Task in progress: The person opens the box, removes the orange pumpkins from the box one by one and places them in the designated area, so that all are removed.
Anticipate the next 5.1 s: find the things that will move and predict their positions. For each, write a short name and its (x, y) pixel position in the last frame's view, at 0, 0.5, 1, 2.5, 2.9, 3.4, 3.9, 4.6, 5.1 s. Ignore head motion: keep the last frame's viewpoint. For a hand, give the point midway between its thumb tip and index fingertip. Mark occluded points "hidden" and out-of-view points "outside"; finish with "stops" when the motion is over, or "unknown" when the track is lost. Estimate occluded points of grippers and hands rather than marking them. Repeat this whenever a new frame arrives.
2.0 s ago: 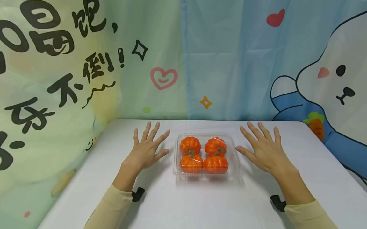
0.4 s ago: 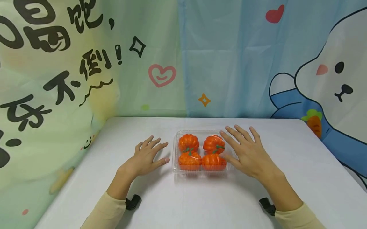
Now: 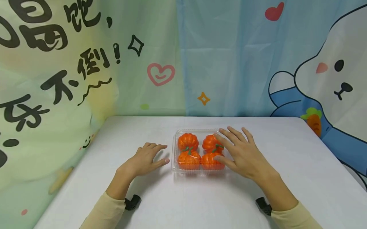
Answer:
left hand: (173, 152) (172, 154) (174, 155) (176, 163) (176, 165) (176, 165) (176, 167) (178, 164) (179, 163)
right hand: (219, 145) (210, 150) (202, 154) (186, 170) (187, 170) (188, 168) (188, 171) (189, 167) (189, 163)

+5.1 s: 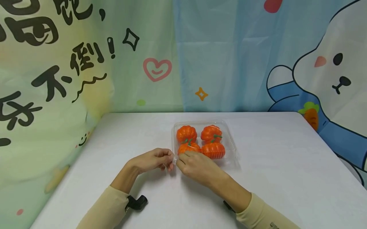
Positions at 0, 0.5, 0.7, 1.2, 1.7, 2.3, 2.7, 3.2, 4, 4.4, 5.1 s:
clear plastic clamshell box: (202, 144) (204, 142) (203, 142) (204, 143) (201, 141) (199, 141) (198, 141) (197, 141) (197, 139) stops
right hand: (187, 160) (187, 157) (187, 157) (186, 155) (186, 156) (185, 150) (195, 150) (216, 150) (225, 151) (225, 149) (231, 140)

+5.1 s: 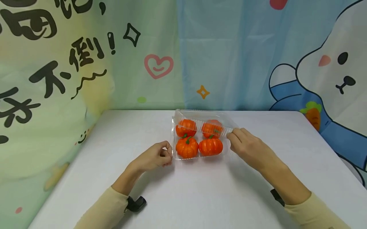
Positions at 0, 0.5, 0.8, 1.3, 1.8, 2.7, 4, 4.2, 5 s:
clear plastic clamshell box: (201, 136) (202, 138) (201, 138) (202, 140) (202, 141) (202, 143) stops
left hand: (175, 156) (175, 157) (174, 159) (173, 161) stops
right hand: (234, 140) (237, 117) (235, 107) (238, 101) (237, 106) (230, 121) (228, 125) (224, 129) (213, 150)

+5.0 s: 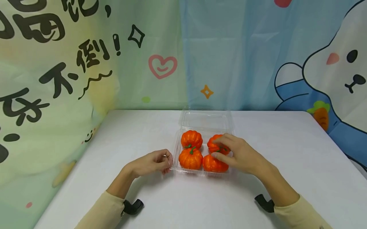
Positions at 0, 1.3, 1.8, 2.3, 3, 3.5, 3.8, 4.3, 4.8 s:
small orange pumpkin: (216, 163) (215, 163) (215, 163) (214, 163) (214, 155) (216, 149) (221, 146) (237, 137) (247, 131)
right hand: (216, 150) (215, 159) (215, 160) (217, 158) (221, 155) (224, 149) (230, 144) (242, 139) (252, 134)

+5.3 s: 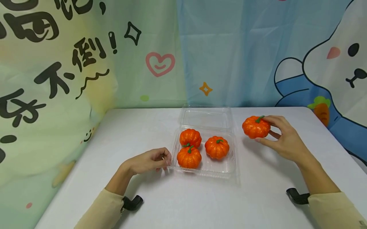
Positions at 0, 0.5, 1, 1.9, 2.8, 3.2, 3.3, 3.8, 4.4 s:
small orange pumpkin: (256, 127) (262, 129) (275, 128) (297, 130) (317, 132) (319, 136) stops
right hand: (262, 130) (269, 132) (279, 127) (304, 131) (323, 132) (327, 134) (328, 134) (332, 133) (326, 127)

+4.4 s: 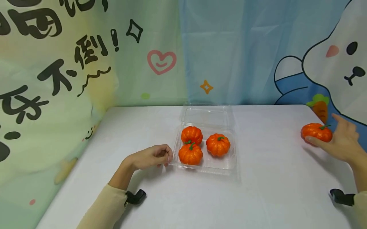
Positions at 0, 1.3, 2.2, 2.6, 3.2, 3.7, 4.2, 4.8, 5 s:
right hand: (325, 125) (285, 119) (257, 125) (246, 127) (236, 132) (228, 136) (224, 140) (223, 144) (222, 145)

